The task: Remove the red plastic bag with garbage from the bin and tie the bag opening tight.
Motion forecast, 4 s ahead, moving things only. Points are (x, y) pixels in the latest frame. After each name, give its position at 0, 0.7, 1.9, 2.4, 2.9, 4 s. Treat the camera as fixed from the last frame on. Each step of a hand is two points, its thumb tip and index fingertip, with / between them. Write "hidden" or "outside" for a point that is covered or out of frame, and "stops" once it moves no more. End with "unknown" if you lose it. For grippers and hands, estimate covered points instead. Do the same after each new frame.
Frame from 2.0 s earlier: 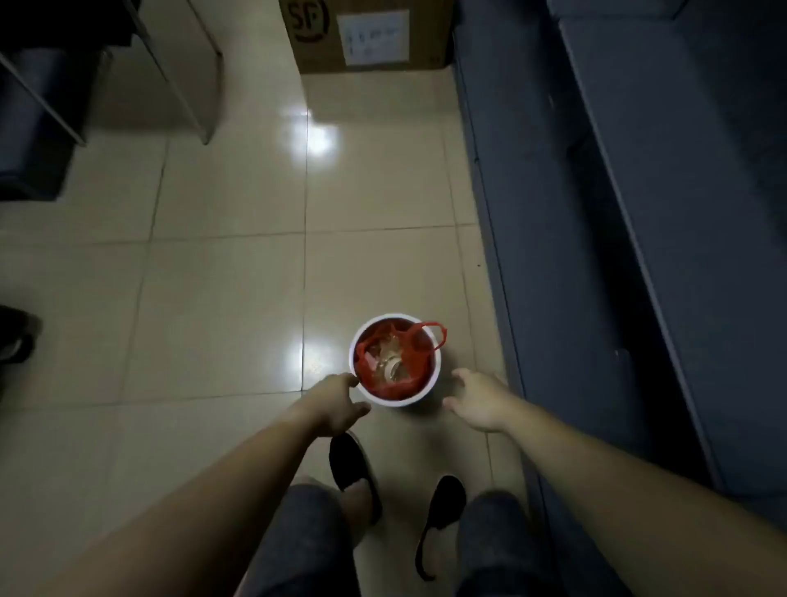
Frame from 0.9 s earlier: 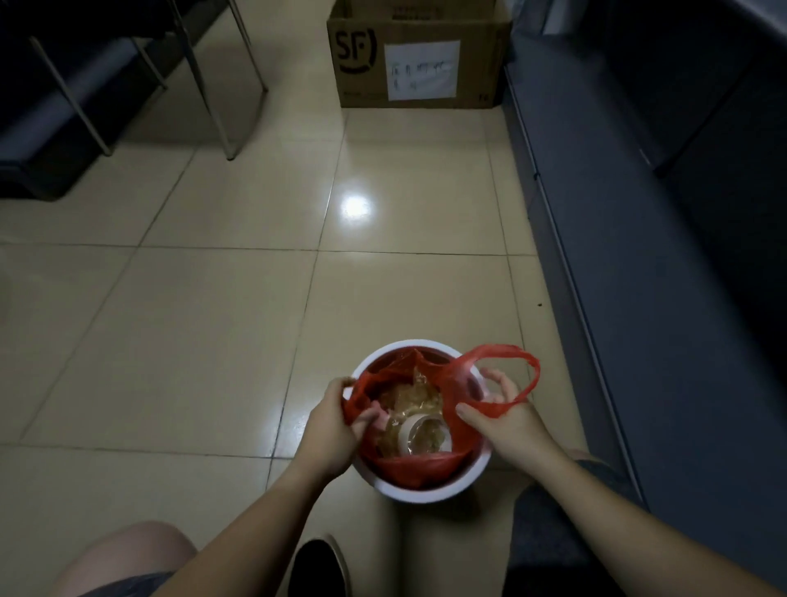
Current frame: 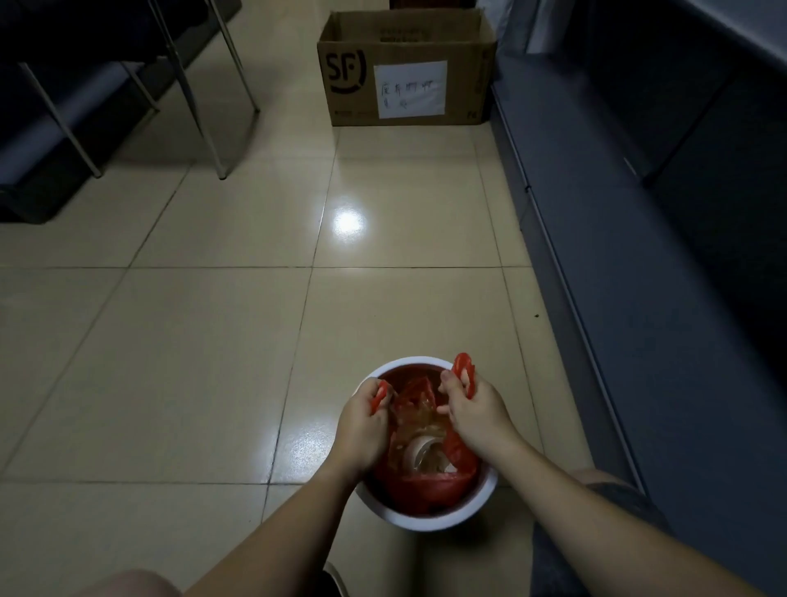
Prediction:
red plastic bag filled with garbage: (422, 446) (416, 471) (415, 471) (412, 467) (413, 470) (420, 456)
left hand: (385, 390)/(396, 403) (403, 419)/(400, 423) (402, 418)/(402, 399) (405, 410)/(394, 431) (396, 408)/(391, 417) (364, 403)/(361, 409)
right hand: (444, 370)/(439, 391) (403, 397)/(408, 418) (410, 416)/(397, 427) (409, 429)/(407, 384) (408, 418)/(403, 435) (472, 454)/(466, 455)

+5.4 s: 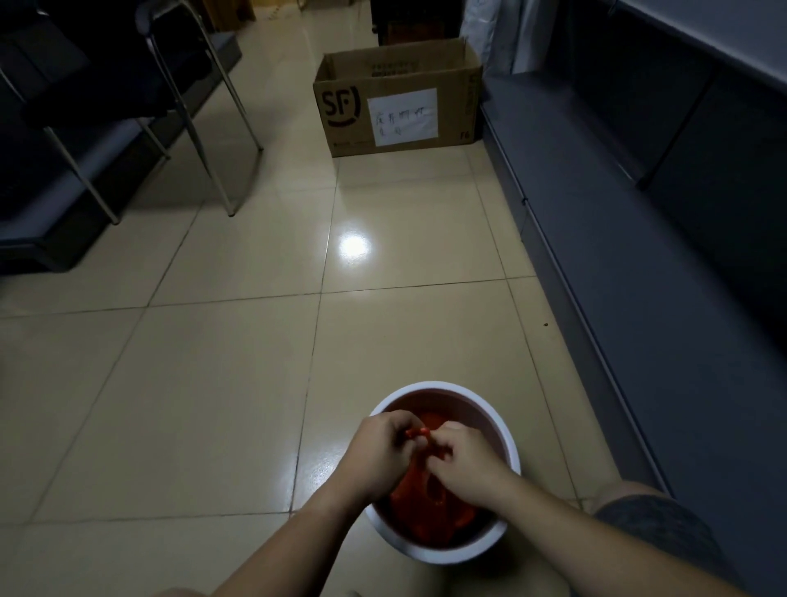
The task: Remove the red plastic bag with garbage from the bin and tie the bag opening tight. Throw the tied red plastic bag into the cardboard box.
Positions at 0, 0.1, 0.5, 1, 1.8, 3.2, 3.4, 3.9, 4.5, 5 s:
red plastic bag filled with garbage: (432, 486) (431, 485) (425, 473) (428, 394) hidden outside outside outside (380, 49) (384, 68)
left hand: (419, 439)/(427, 437) (418, 449)/(422, 429) (375, 510)/(381, 417) (415, 484)/(388, 342) unknown
right hand: (427, 461)/(414, 455) (419, 451)/(415, 460) (420, 441)/(422, 451) (421, 358)/(425, 375) unknown

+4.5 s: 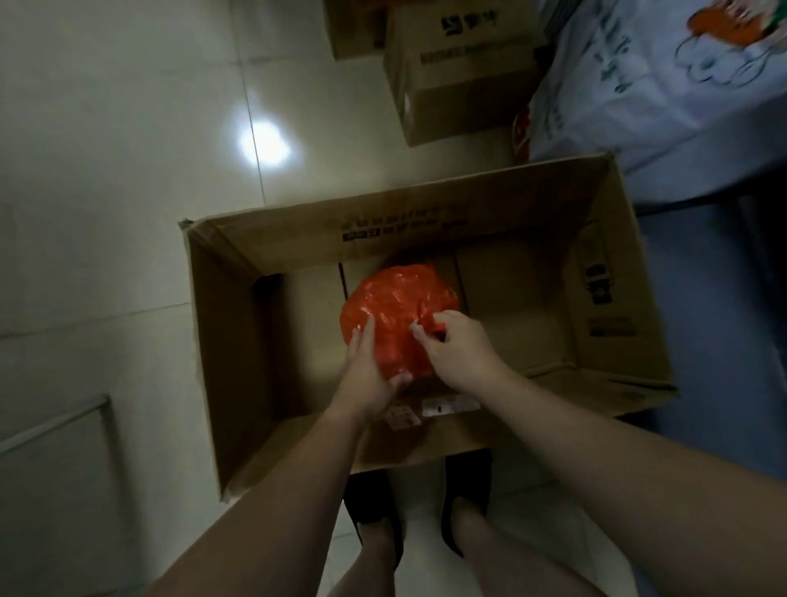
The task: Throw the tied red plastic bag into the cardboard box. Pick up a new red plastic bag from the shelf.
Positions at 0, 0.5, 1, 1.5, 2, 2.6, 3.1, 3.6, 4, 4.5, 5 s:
red plastic bag filled with garbage: (398, 320) (402, 326) (598, 347) (598, 347) hidden hidden hidden hidden hidden hidden hidden
left hand: (410, 373)/(366, 311) (419, 370)/(382, 321) (570, 349)/(490, 246) unknown
right hand: (412, 320)/(411, 329) (427, 345)/(417, 336) (657, 338)/(632, 290) unknown

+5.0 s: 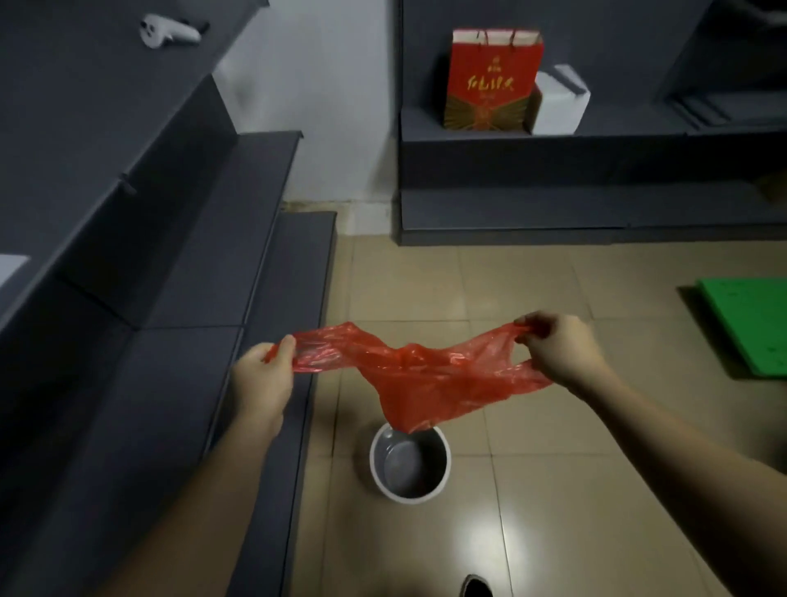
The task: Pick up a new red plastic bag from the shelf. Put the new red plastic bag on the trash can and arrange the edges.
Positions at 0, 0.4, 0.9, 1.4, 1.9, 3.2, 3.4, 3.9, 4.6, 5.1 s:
empty red plastic bag: (418, 382) (410, 436) (413, 467) (410, 468) (409, 472) (411, 484) (409, 482) (410, 473) (411, 475) (410, 464)
left hand: (287, 333)/(295, 355) (344, 405)/(347, 419) (365, 438)/(362, 452) (380, 445)/(372, 425) (379, 482)/(378, 482) (375, 481)/(370, 469) (376, 470)/(376, 462) (370, 447)/(366, 454) (388, 445)/(384, 448) (386, 430)/(384, 430)
right hand: (530, 338)/(515, 326) (479, 405)/(468, 396) (459, 435)/(453, 429) (436, 456)/(430, 434) (444, 476)/(446, 473) (451, 469)/(458, 463) (448, 460)/(450, 454) (454, 446)/(456, 449) (437, 444)/(438, 444) (435, 417)/(436, 424)

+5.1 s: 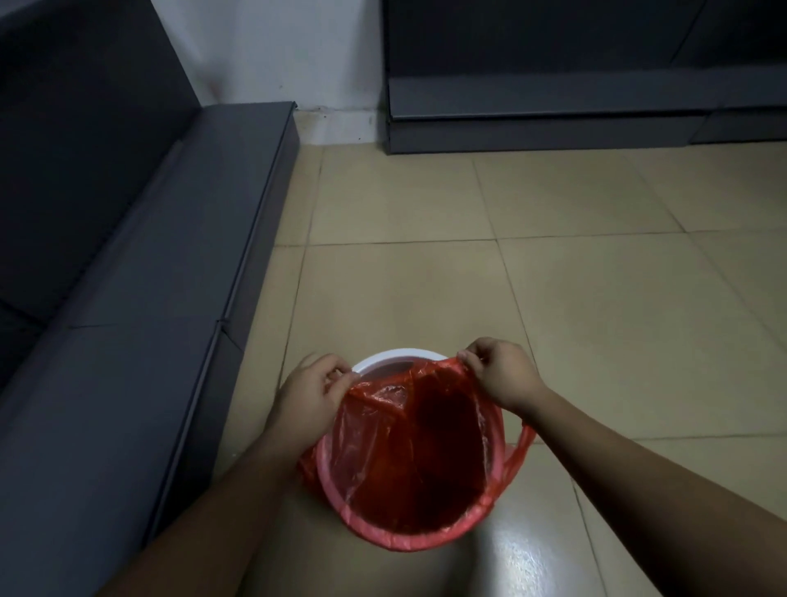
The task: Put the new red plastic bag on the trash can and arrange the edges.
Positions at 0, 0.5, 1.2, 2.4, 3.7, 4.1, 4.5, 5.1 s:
left hand: (355, 376)/(350, 378) (353, 393)/(351, 388) (344, 366)/(343, 374) (350, 359)/(345, 355) (319, 400)/(322, 390) (345, 367)/(344, 382) (317, 422)/(302, 419) (312, 475)/(318, 473)
right hand: (462, 352)/(466, 366) (459, 373)/(464, 377) (451, 353)/(456, 362) (443, 351)/(447, 359) (493, 374)/(485, 382) (458, 357)/(467, 380) (480, 411)/(496, 422) (506, 439)/(501, 455)

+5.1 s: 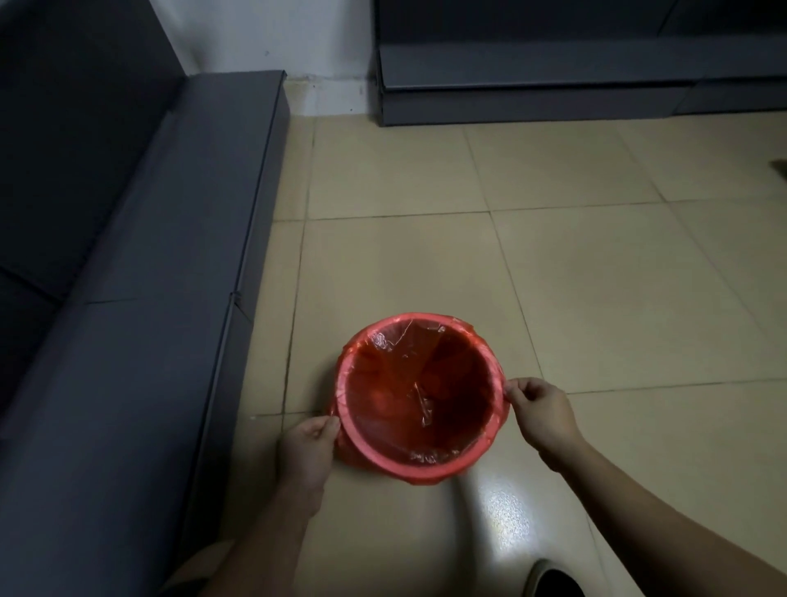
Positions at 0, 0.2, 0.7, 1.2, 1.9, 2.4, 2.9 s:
left hand: (337, 424)/(344, 421) (338, 426)/(345, 423) (385, 460)/(386, 466) (381, 478)/(382, 475) (341, 396)/(342, 397) (345, 343)/(336, 340) (357, 334)/(357, 344)
right hand: (507, 387)/(503, 400) (504, 394)/(501, 409) (488, 428)/(485, 446) (493, 450)/(487, 463) (502, 388)/(497, 407) (488, 334)/(486, 336) (465, 320)/(465, 338)

